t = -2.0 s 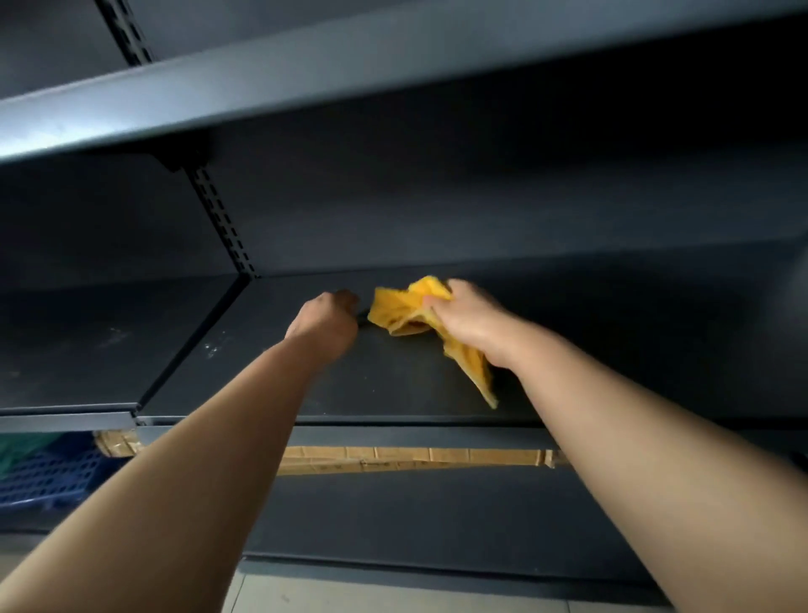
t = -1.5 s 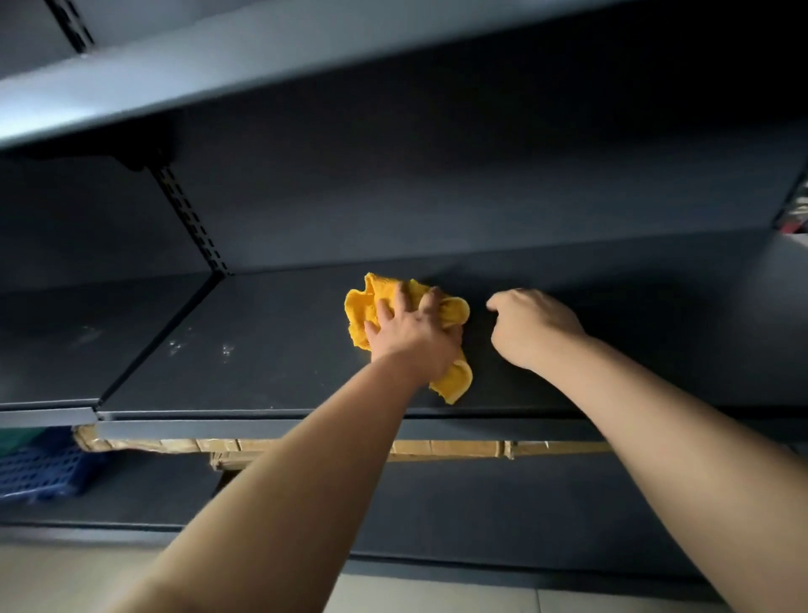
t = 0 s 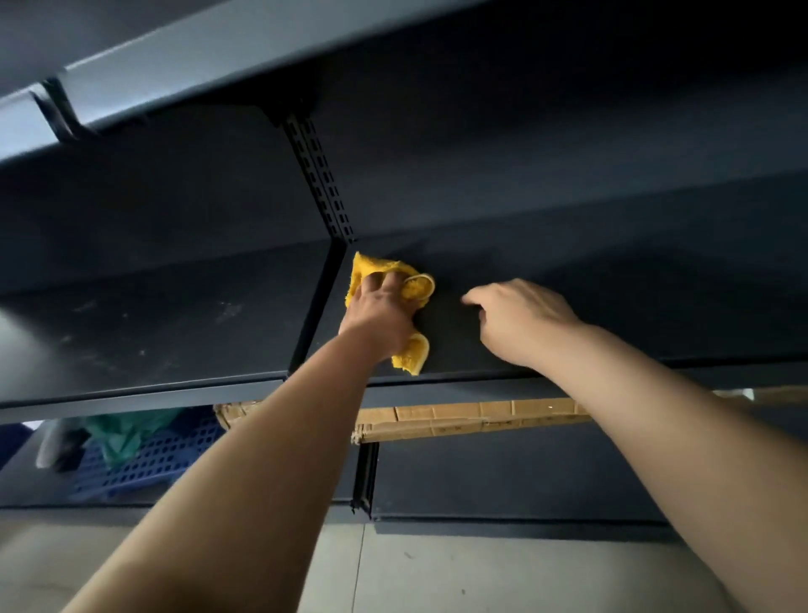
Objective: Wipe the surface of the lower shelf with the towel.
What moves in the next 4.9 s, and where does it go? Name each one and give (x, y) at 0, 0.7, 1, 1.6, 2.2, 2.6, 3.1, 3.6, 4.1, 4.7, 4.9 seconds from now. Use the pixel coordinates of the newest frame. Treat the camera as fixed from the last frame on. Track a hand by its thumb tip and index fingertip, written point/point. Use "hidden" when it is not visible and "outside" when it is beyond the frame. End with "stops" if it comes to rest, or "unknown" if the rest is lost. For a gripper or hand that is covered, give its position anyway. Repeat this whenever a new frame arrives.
yellow towel: (391, 297) (459, 244) (381, 255) (349, 326) (276, 325) (241, 315) (254, 304) (289, 269) (241, 277) (160, 299) (164, 303)
left hand: (409, 304)/(399, 274) (480, 250)/(474, 225) (400, 275)/(385, 238) (365, 337)/(370, 302) (309, 325)/(301, 295) (261, 317)/(256, 292) (269, 313)/(284, 289) (305, 273)/(313, 254) (254, 278)/(258, 261) (176, 305)/(171, 278) (183, 308)/(179, 281)
right hand: (493, 309)/(462, 289) (516, 312)/(487, 294) (463, 319)/(437, 307) (421, 306)/(412, 305) (366, 309)/(351, 306) (294, 345)/(282, 336) (261, 353)/(271, 336) (267, 340)/(275, 313) (260, 315)/(253, 303) (271, 321)/(258, 300) (277, 320)/(259, 288)

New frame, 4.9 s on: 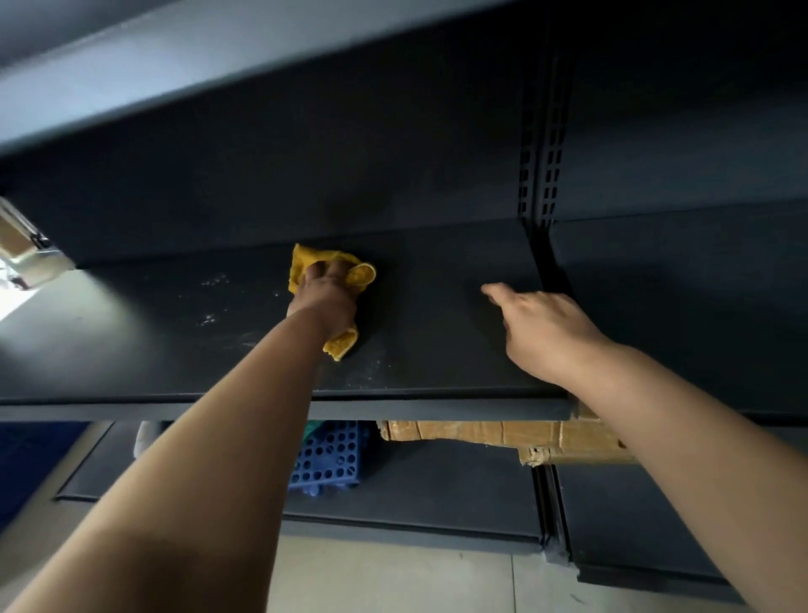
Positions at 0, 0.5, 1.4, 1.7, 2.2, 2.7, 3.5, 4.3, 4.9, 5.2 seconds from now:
yellow towel: (328, 284) (433, 299) (284, 326) (232, 331) (280, 322) (289, 310) (306, 276) (218, 278) (225, 300) (220, 298)
left hand: (354, 291)/(342, 258) (461, 305)/(460, 274) (304, 336)/(302, 304) (242, 340)/(244, 309) (208, 312)/(209, 285) (322, 326)/(318, 302) (320, 302)/(320, 269) (241, 302)/(223, 254) (72, 346)/(88, 325) (65, 335)/(84, 320)
right hand: (522, 317)/(485, 273) (520, 318)/(494, 259) (402, 346)/(380, 324) (402, 350)/(382, 324) (402, 349)/(381, 330) (367, 352)/(371, 338) (350, 320)/(346, 302) (266, 296)/(264, 271) (198, 312)/(214, 276) (193, 307)/(211, 281)

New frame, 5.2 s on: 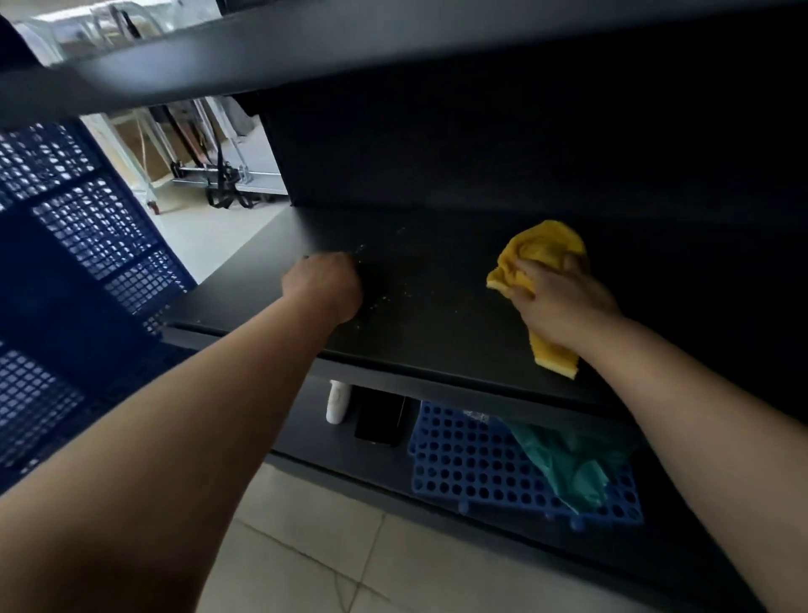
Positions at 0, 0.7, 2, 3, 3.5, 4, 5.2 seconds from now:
yellow towel: (540, 276) (410, 278) (278, 290) (242, 288) (346, 280) (419, 256) (291, 236)
left hand: (344, 282)/(351, 268) (337, 266)/(350, 264) (296, 282)/(291, 262) (265, 283)/(254, 260) (375, 282)/(370, 248) (436, 253)/(440, 232) (308, 239)/(290, 229)
right hand: (513, 281)/(518, 251) (384, 289)/(391, 264) (420, 309)/(415, 289) (356, 307)/(355, 285) (442, 300)/(453, 283) (474, 293)/(464, 281) (382, 285)/(359, 261)

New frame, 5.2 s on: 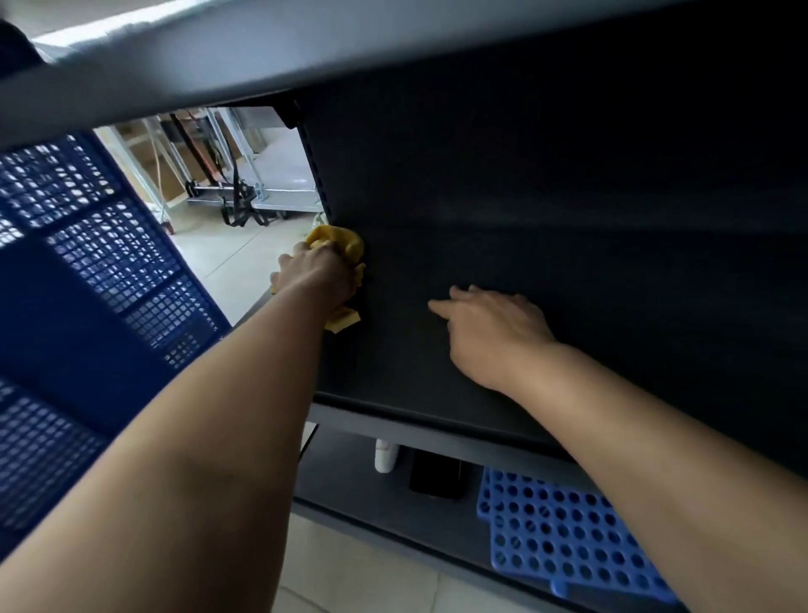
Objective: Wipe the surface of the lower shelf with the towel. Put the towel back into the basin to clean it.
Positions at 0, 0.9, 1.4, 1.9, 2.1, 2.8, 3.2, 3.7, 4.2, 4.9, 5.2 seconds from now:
yellow towel: (336, 263) (359, 317) (513, 293) (709, 289) (796, 298) outside outside outside hidden hidden hidden
left hand: (357, 267)/(334, 255) (398, 314)/(374, 284) (564, 301)/(530, 264) (759, 300)/(745, 257) outside outside outside outside unknown
right hand: (461, 324)/(427, 294) (497, 324)/(478, 304) (676, 335)/(653, 308) outside outside outside outside unknown

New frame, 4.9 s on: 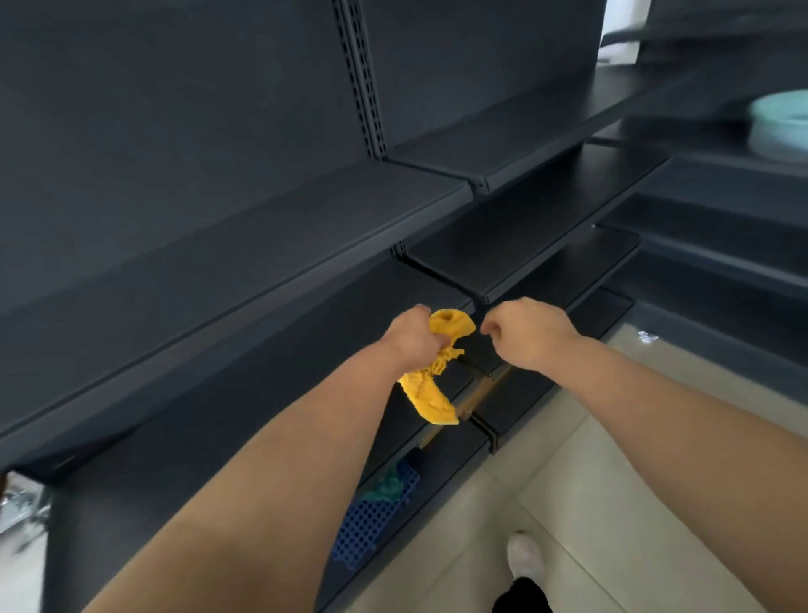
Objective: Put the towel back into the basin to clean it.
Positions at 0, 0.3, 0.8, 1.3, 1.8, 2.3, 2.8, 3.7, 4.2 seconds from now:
yellow towel: (436, 363) (463, 307) (684, 226) outside (802, 178) outside outside outside outside
left hand: (449, 334)/(429, 311) (474, 257)/(444, 237) (691, 184)/(640, 193) outside/(802, 147) (792, 151)/(768, 167) outside outside outside outside
right hand: (499, 327)/(476, 326) (523, 269)/(500, 263) (741, 188)/(709, 181) outside outside outside outside outside outside

